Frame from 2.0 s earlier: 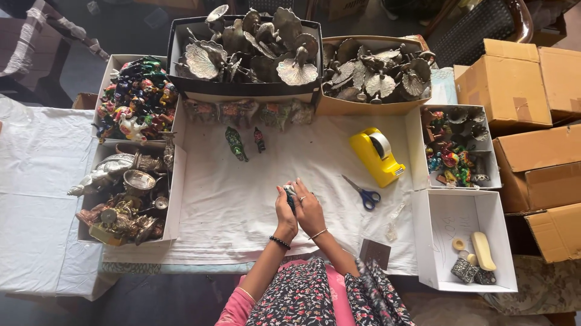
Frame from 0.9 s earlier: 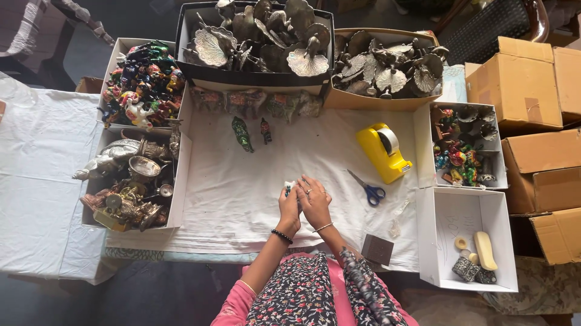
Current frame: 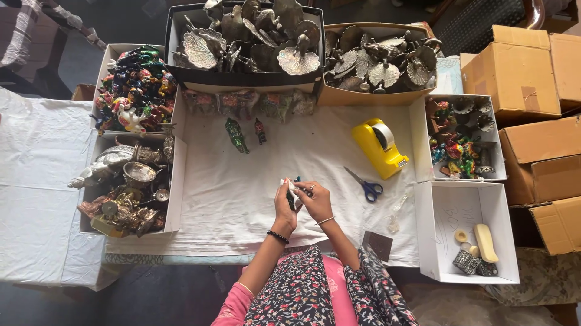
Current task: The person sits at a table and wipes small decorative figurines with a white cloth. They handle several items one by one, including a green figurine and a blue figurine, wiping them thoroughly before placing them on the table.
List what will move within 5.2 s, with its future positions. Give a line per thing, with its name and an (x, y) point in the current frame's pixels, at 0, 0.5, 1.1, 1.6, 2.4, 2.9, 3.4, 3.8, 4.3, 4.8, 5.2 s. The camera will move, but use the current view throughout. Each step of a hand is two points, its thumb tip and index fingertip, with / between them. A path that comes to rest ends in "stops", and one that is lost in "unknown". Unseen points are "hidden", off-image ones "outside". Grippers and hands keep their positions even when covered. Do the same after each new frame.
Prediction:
teal painted animal figurine: (293, 196) (293, 195) (299, 191) (301, 183) (300, 178) (299, 179) (298, 173) (289, 173) (290, 179) (297, 185) (298, 184)
small white wiping cloth: (294, 188) (293, 187) (296, 178) (306, 180) (300, 179) (303, 180) (304, 182) (329, 168) (314, 175) (304, 184) (300, 182)
left hand: (284, 182)/(290, 180) (283, 181)/(289, 181) (296, 179)/(298, 176) (309, 183)/(303, 165) (287, 170)/(301, 161) (296, 180)/(297, 157) (300, 180)/(297, 157) (285, 174)/(286, 155) (281, 173)/(295, 161) (290, 181)/(295, 162) (293, 178)/(297, 178)
right hand: (296, 191)/(295, 182) (295, 192)/(295, 185) (304, 188)/(303, 180) (306, 186)/(306, 181) (294, 197)/(299, 179) (303, 190)/(305, 176) (305, 190)/(306, 178) (330, 177)/(333, 169) (316, 186)/(315, 173) (303, 192)/(297, 179) (306, 189)/(310, 183)

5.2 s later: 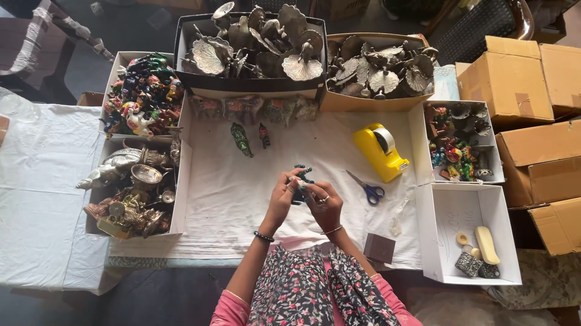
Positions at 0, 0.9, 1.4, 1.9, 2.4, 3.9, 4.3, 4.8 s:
teal painted animal figurine: (300, 186) (314, 188) (314, 194) (310, 184) (305, 194) (307, 191) (315, 191) (304, 199)
small white wiping cloth: (302, 184) (290, 193) (305, 199) (308, 193) (297, 195) (302, 199) (307, 204) (298, 201)
left hand: (295, 180)/(300, 180) (278, 183)/(288, 176) (308, 189)/(310, 181) (308, 196)/(301, 170) (303, 180)/(305, 177) (301, 180)/(300, 174) (304, 181)/(313, 173) (300, 176)/(301, 184)
right hand: (308, 191)/(312, 185) (327, 183)/(335, 184) (322, 185)/(330, 186) (323, 183)/(328, 179) (313, 191)/(314, 186) (314, 194)/(314, 189) (323, 185)/(321, 182) (308, 195)/(307, 191)

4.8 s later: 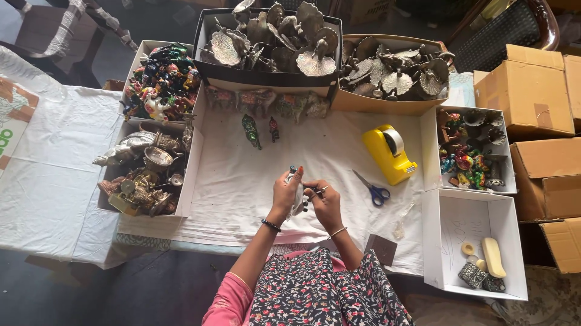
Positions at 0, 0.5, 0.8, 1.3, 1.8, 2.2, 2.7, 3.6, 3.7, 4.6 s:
teal painted animal figurine: (303, 193) (289, 187) (299, 188) (297, 195) (323, 185) (334, 186) (336, 186) (330, 191) (329, 192) (333, 188)
small white wiping cloth: (297, 195) (294, 199) (300, 190) (281, 187) (303, 178) (297, 169) (302, 173) (325, 183) (321, 182) (329, 178)
left hand: (301, 169)/(302, 178) (268, 176)/(282, 180) (303, 180)/(289, 178) (278, 167)/(295, 174) (299, 174)/(307, 175) (295, 165)/(300, 163) (294, 168)/(296, 167) (325, 179)/(314, 169) (316, 173)/(311, 178) (331, 201)/(327, 169)
right hand: (307, 189)/(307, 184) (300, 195)/(300, 190) (310, 191)/(308, 190) (313, 187)/(309, 188) (336, 179)/(334, 179) (351, 182)/(348, 182) (354, 184)/(351, 183) (331, 190)/(330, 183) (332, 187)/(329, 185) (337, 188)/(336, 180)

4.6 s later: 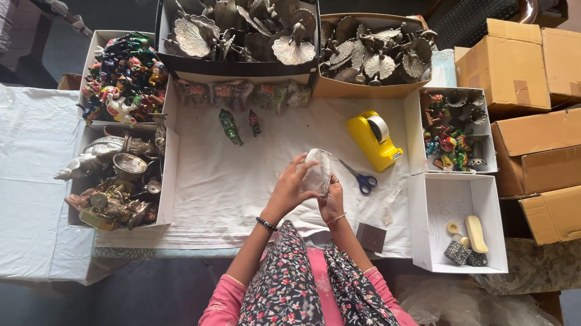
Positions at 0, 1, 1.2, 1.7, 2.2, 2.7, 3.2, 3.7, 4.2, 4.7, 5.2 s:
teal painted animal figurine: (320, 180) (312, 181) (305, 180) (313, 181) (304, 185) (288, 183) (295, 171) (302, 159) (287, 163) (288, 158) (295, 159)
small white wiping cloth: (317, 171) (307, 173) (302, 167) (309, 172) (299, 172) (275, 171) (281, 171) (288, 158) (270, 162) stops
left hand: (320, 195)/(314, 163) (309, 173)/(304, 163) (298, 168)/(298, 171) (314, 184)/(305, 158) (298, 167)/(296, 165) (276, 167)/(286, 168) (285, 172)/(299, 166) (289, 159)/(295, 143) (271, 157)/(285, 146) (271, 157)/(285, 149) (273, 161)/(288, 152)
right hand: (325, 178)/(323, 170) (321, 177)/(319, 175) (316, 176)/(316, 174) (313, 181)/(313, 177) (312, 179)/(312, 176) (291, 188)/(290, 177) (286, 185)/(285, 175) (300, 164)/(303, 152) (278, 168)/(281, 147) (280, 165)/(279, 155) (288, 161)/(289, 148)

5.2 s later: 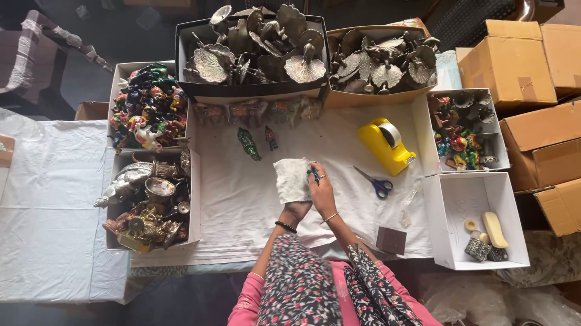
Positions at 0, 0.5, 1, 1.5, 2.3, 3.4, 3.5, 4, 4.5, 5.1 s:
teal painted animal figurine: (315, 174) (307, 179) (300, 172) (292, 168) (287, 182) (278, 179) (285, 164) (290, 157) (285, 169) (297, 169)
small white wiping cloth: (292, 179) (288, 178) (289, 172) (289, 175) (293, 174) (287, 169) (285, 171) (274, 172) (281, 174) (292, 174)
left hand: (293, 176)/(307, 167) (298, 180)/(303, 165) (302, 177)/(302, 156) (286, 171)/(301, 154) (281, 168)/(293, 153) (268, 169)/(282, 151) (270, 171)/(285, 154) (266, 170)/(281, 155) (268, 170)/(280, 156) (286, 167)/(305, 162)
right hand: (309, 176)/(309, 164) (300, 182)/(304, 167) (293, 179)/(297, 163) (283, 176)/(285, 156) (293, 190)/(288, 173) (284, 195)/(279, 181) (283, 190)/(278, 176) (284, 181)/(282, 165) (286, 189)/(284, 173) (299, 193)/(293, 180)

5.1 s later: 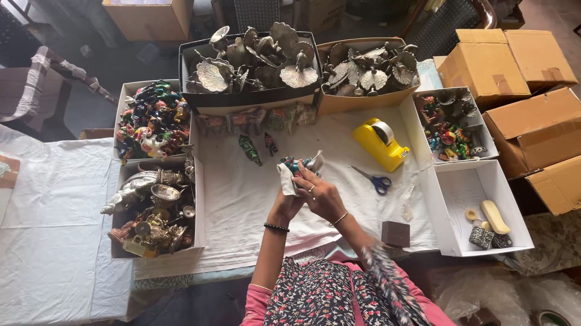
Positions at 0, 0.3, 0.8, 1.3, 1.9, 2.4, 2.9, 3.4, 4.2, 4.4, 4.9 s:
teal painted animal figurine: (297, 168) (306, 164) (304, 172) (304, 174) (313, 180) (312, 178) (321, 166) (305, 191) (314, 186) (299, 190) (308, 201)
small white wiping cloth: (292, 175) (300, 171) (291, 179) (284, 177) (290, 184) (293, 180) (279, 177) (316, 202) (335, 153) (301, 175) (314, 170)
left hand: (285, 168)/(303, 163) (293, 168)/(302, 158) (297, 175)/(297, 172) (288, 174)/(287, 167) (302, 180)/(302, 175) (306, 177)/(302, 173) (269, 178)/(266, 170) (280, 181)/(314, 173) (315, 184)/(312, 177) (306, 189)/(306, 182) (300, 182)/(310, 191)
right hand: (300, 190)/(294, 178) (311, 187)/(307, 167) (310, 187)/(311, 171) (313, 182)/(311, 172) (324, 179)/(317, 177) (324, 178)/(319, 174) (336, 169)/(328, 169) (317, 181)/(319, 171) (348, 167)/(342, 163) (313, 192)/(306, 177) (327, 174)/(320, 179)

